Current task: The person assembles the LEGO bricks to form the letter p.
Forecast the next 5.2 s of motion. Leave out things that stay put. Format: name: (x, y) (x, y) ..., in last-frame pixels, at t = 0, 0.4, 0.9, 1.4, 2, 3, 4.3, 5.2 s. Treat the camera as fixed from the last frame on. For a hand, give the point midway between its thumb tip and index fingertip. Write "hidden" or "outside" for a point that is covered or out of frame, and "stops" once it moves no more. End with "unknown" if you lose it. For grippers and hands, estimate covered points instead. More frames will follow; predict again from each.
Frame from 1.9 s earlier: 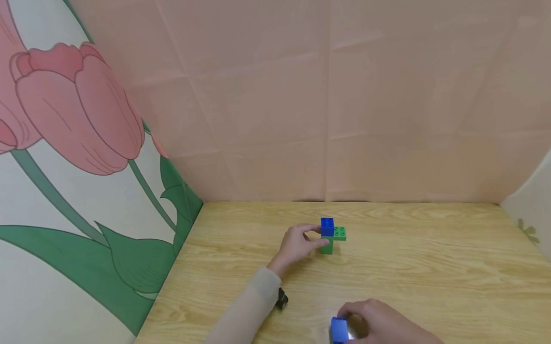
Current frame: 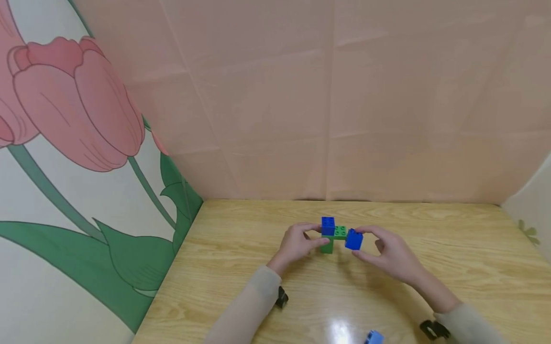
dark blue square LEGO brick: (354, 240) (355, 229) (352, 226) (350, 224) stops
right hand: (364, 243) (364, 232) (363, 229) (362, 225) (359, 229) (363, 227) (376, 298) (382, 335)

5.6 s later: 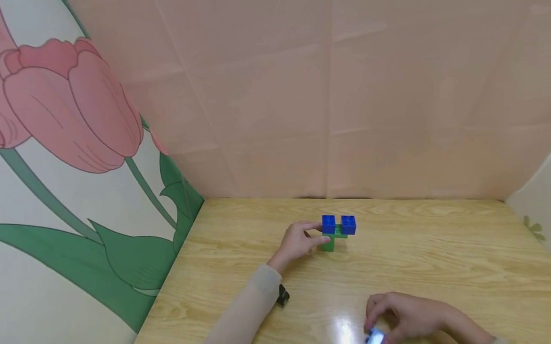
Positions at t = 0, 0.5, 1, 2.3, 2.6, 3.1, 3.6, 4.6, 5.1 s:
light blue 2x4 LEGO brick: (375, 337) (369, 331) (365, 319) (370, 322) (370, 322) (368, 317) (364, 289) (354, 239) (347, 223)
right hand: (386, 335) (386, 326) (383, 315) (385, 320) (388, 322) (384, 314) (381, 290) (371, 242) (365, 226)

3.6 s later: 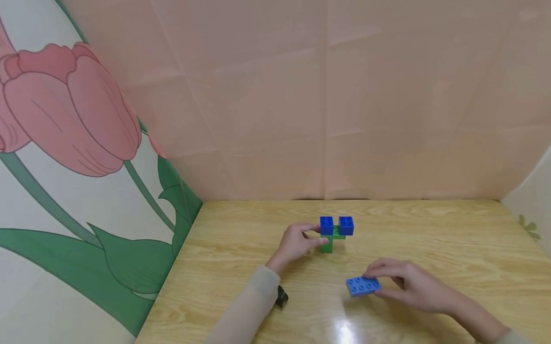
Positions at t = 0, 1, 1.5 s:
light blue 2x4 LEGO brick: (362, 286) (352, 237) (345, 221)
right hand: (380, 286) (368, 240) (362, 225)

